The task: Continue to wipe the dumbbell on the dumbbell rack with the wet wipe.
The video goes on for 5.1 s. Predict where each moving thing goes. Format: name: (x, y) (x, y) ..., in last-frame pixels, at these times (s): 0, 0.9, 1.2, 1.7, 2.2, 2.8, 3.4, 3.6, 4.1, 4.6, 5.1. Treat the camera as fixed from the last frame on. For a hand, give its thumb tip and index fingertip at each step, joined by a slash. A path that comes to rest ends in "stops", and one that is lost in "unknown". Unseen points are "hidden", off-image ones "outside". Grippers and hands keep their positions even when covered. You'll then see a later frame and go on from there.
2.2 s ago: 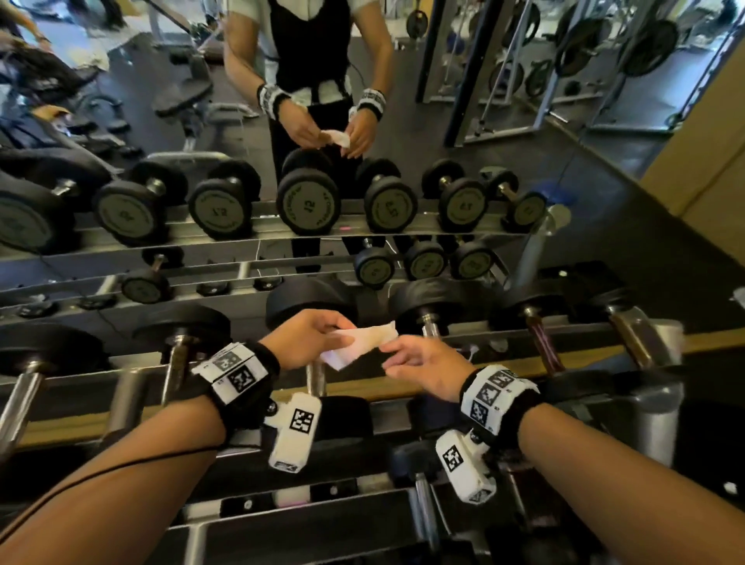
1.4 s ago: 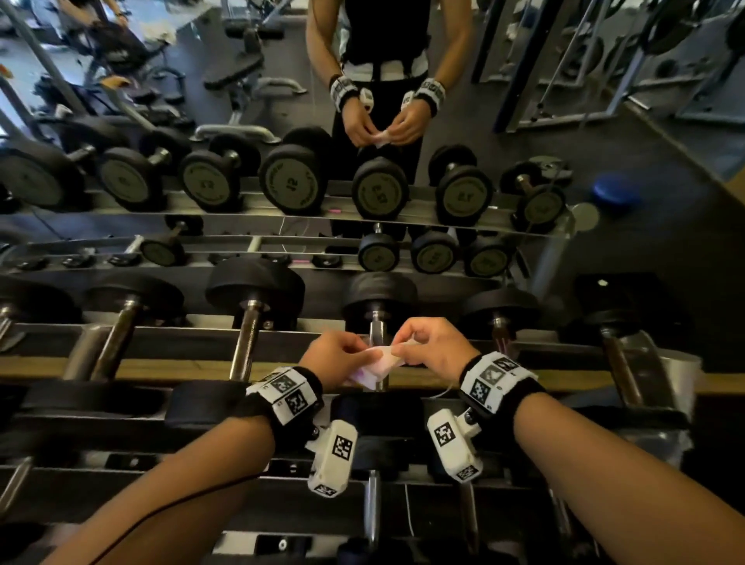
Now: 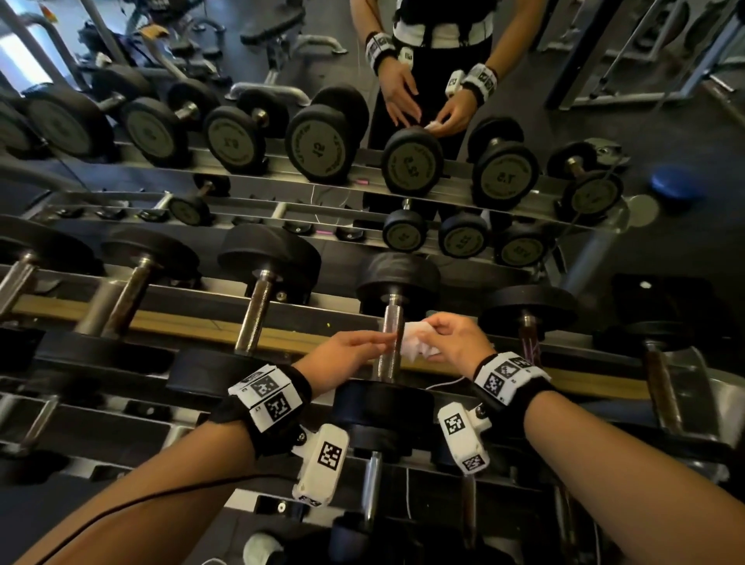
white wet wipe: (417, 340) (400, 321) (389, 373) (397, 331) (422, 338) (410, 326) (405, 369) (413, 362) (409, 343) (418, 333) (407, 360)
left hand: (381, 350)/(393, 340) (372, 388)/(358, 374) (371, 389)/(367, 381) stops
right hand: (418, 338)/(416, 333) (400, 320)/(396, 317) (395, 379)/(385, 376) (399, 336)/(392, 331) (428, 339)/(424, 333) (401, 325)/(403, 317) (402, 376)/(403, 372) (412, 365)/(414, 362) (408, 346)/(414, 340) (428, 335)/(425, 331) (408, 361)/(411, 357)

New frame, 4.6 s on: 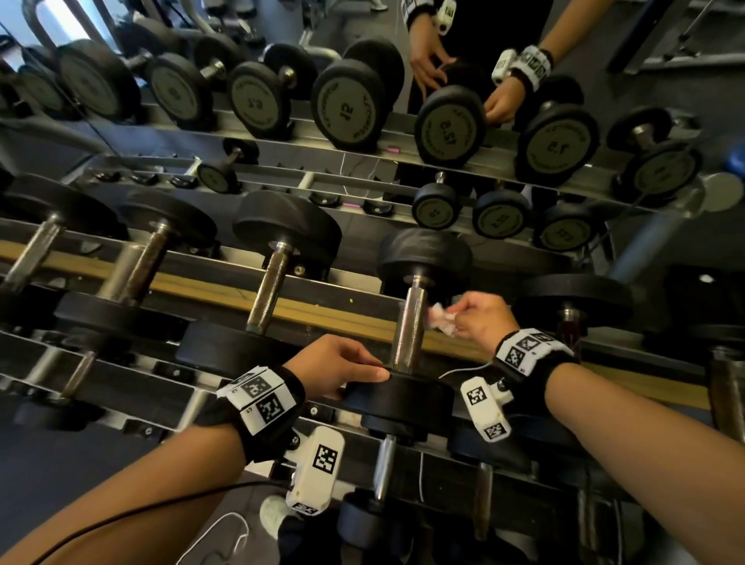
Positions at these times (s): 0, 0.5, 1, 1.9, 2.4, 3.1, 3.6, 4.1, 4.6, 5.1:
white wet wipe: (441, 319) (428, 348) (439, 318) (414, 299) (414, 336) (408, 362) (403, 312) (398, 321) (384, 302) (397, 300)
left hand: (388, 380)/(383, 376) (389, 378)/(385, 373) (387, 378)/(384, 374) (386, 377)/(383, 373) (386, 376)/(383, 372) (387, 378)/(383, 372) (392, 349)/(384, 330) (392, 319)/(396, 320) (383, 292)/(385, 293) (403, 289)/(402, 294)
right hand: (452, 323)/(449, 319) (428, 349)/(432, 345) (441, 314)/(439, 309) (413, 300)/(409, 299) (415, 335)/(405, 332) (413, 369)/(401, 360) (416, 317)/(419, 308) (408, 341)/(424, 319) (408, 388)/(406, 369) (412, 386)/(410, 368)

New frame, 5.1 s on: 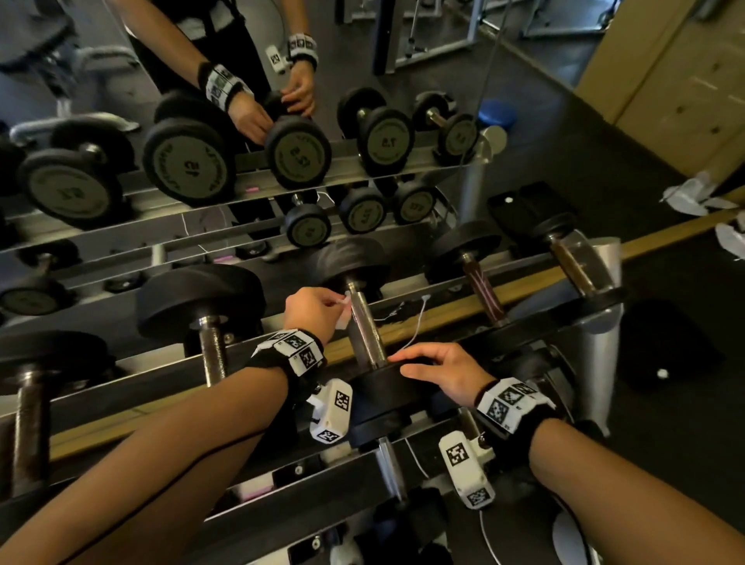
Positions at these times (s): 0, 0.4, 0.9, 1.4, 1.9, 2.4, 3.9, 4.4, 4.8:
white wet wipe: (345, 311) (352, 318) (336, 316) (361, 357) (356, 335) (361, 358) (369, 329) (345, 305) (378, 358)
left hand: (345, 299)/(346, 303) (358, 310)/(361, 313) (334, 301)/(334, 303) (372, 361)/(366, 359) (360, 328)/(360, 322) (371, 354)/(369, 356) (368, 331)/(373, 333) (353, 296)/(351, 297) (378, 366)/(384, 363)

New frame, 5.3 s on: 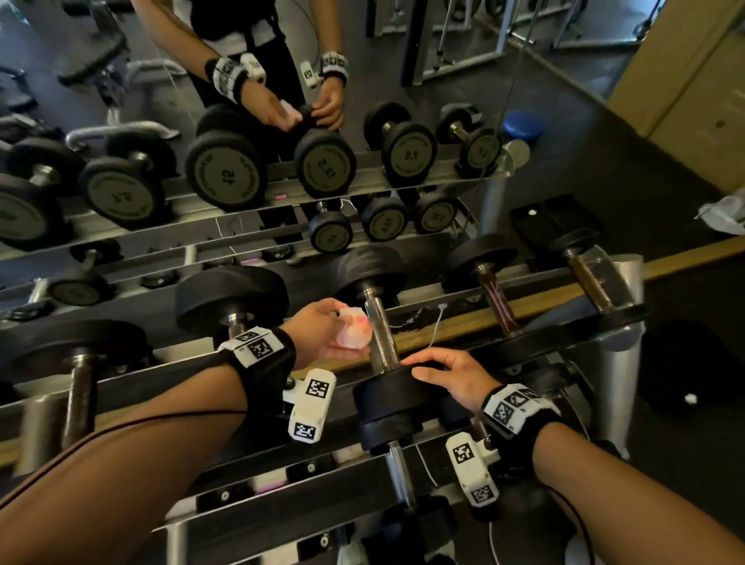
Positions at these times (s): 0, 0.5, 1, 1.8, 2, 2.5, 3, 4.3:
white wet wipe: (354, 330) (349, 339) (366, 349) (355, 319) (362, 321) (364, 355) (366, 342) (359, 345)
left hand: (351, 323)/(357, 317) (360, 336)/(364, 331) (369, 343)/(377, 339) (364, 319)/(357, 315) (373, 335)/(369, 328) (357, 373)/(361, 359) (377, 362)/(376, 349) (364, 359)/(362, 346)

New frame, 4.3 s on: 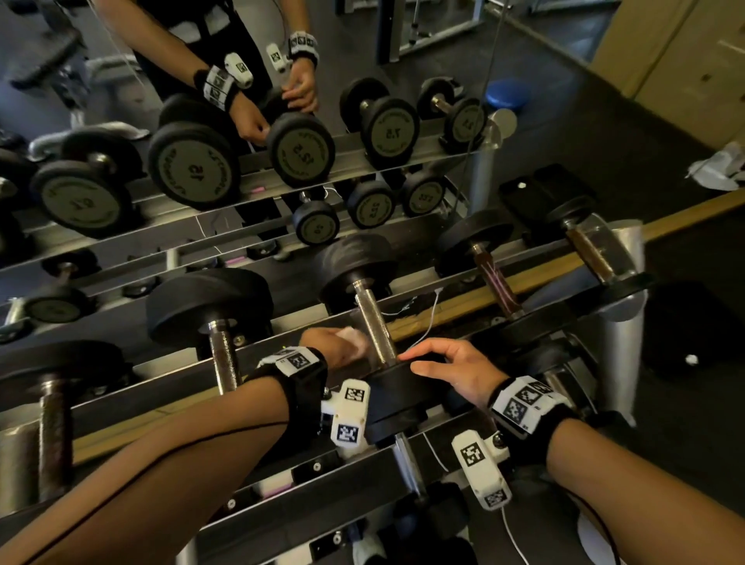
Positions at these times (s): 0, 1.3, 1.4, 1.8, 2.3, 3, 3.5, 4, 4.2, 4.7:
white wet wipe: (353, 341) (363, 349) (355, 334) (359, 333) (357, 329) (355, 340) (363, 343) (368, 365) (343, 341) (368, 334)
left hand: (358, 355)/(355, 342) (365, 365)/(363, 341) (355, 341)/(348, 324) (366, 349)/(360, 326) (363, 332)/(353, 313) (355, 341)/(348, 330) (370, 353)/(364, 339) (369, 369)/(370, 355) (337, 353)/(339, 337) (376, 327)/(373, 331)

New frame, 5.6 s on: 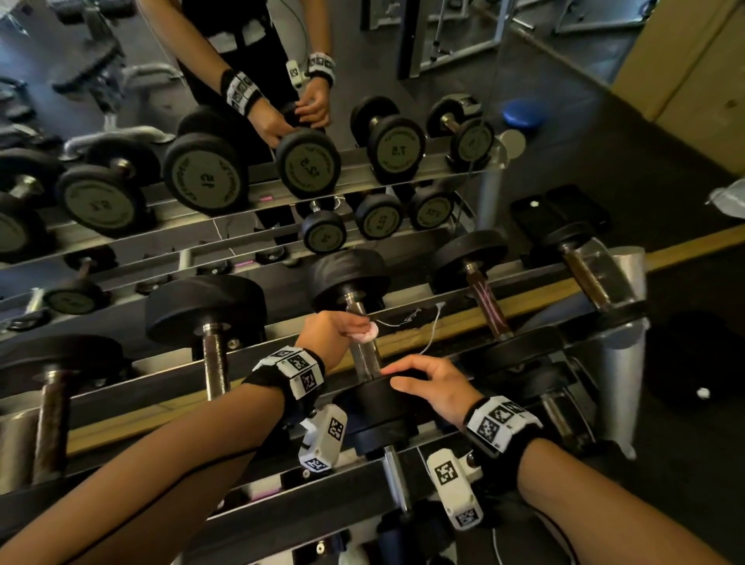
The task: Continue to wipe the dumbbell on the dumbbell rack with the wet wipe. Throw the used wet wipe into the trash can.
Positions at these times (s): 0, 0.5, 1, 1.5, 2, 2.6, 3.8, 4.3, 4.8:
white wet wipe: (364, 332) (375, 369) (343, 381) (408, 340) outside hidden hidden hidden hidden
left hand: (359, 335)/(370, 328) (370, 378)/(379, 366) (343, 390)/(358, 382) (395, 342)/(399, 334) (704, 488)/(710, 472) (666, 556)/(652, 538) unknown
right hand: (390, 382)/(383, 371) (391, 383)/(383, 372) (390, 383)/(382, 373) (421, 382)/(428, 338) outside outside outside outside outside

